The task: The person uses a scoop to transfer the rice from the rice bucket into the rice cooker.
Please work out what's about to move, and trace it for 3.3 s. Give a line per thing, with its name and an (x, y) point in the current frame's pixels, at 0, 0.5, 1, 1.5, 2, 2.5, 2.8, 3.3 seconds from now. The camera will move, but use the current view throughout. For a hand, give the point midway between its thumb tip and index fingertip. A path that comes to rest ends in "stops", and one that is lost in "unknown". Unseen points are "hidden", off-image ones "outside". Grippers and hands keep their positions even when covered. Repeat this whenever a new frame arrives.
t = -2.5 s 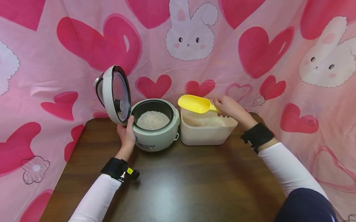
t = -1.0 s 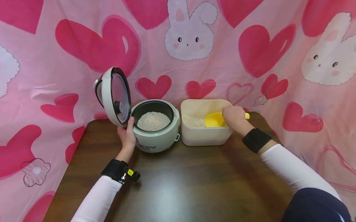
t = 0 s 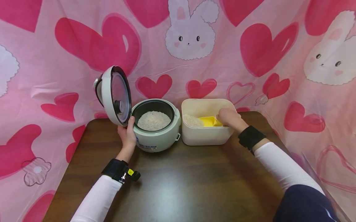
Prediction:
yellow plastic scoop: (212, 121) (207, 120) (204, 120) (208, 118) (212, 112) (201, 109) (188, 108) (172, 108)
right hand: (219, 119) (213, 119) (214, 118) (222, 117) (226, 115) (213, 111) (200, 107) (186, 106)

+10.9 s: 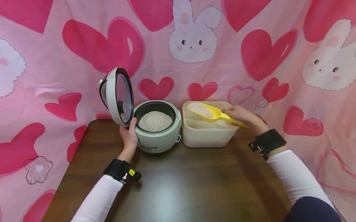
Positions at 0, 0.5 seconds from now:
yellow plastic scoop: (212, 113) (202, 111)
right hand: (225, 116) (216, 114)

